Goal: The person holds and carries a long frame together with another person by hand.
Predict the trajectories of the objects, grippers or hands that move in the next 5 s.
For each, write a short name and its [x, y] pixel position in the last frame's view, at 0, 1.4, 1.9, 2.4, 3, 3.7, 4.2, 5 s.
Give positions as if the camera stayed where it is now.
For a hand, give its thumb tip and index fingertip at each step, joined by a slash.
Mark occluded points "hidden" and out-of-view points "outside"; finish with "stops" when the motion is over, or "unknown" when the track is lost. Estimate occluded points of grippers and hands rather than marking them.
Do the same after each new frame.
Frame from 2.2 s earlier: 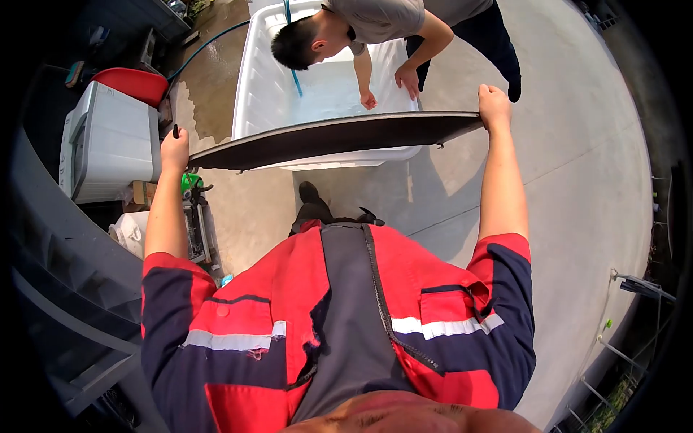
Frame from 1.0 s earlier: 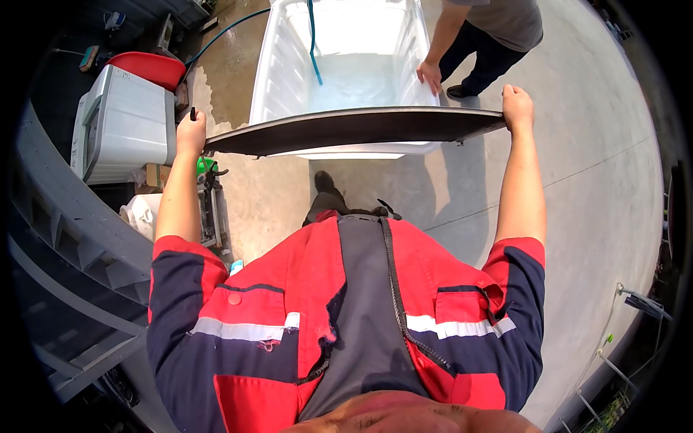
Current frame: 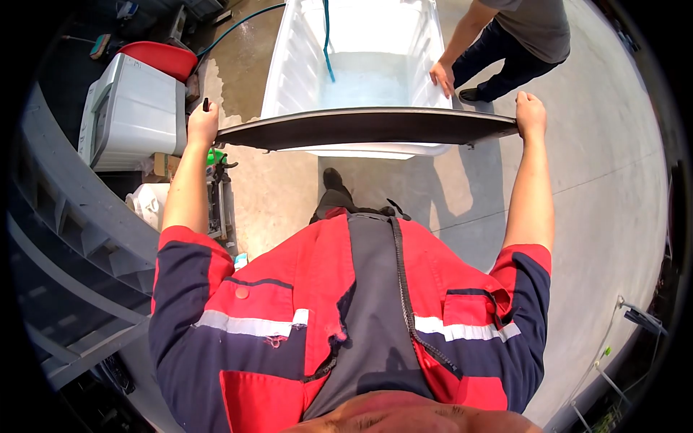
long black radiator-like frame: [366, 126] [365, 126] [350, 123] [341, 122] [335, 119] stops
left hand: [213, 104]/[214, 111] [216, 104]/[209, 95] [212, 103]/[205, 94] [211, 103]/[206, 96] [211, 100]/[211, 98] stops

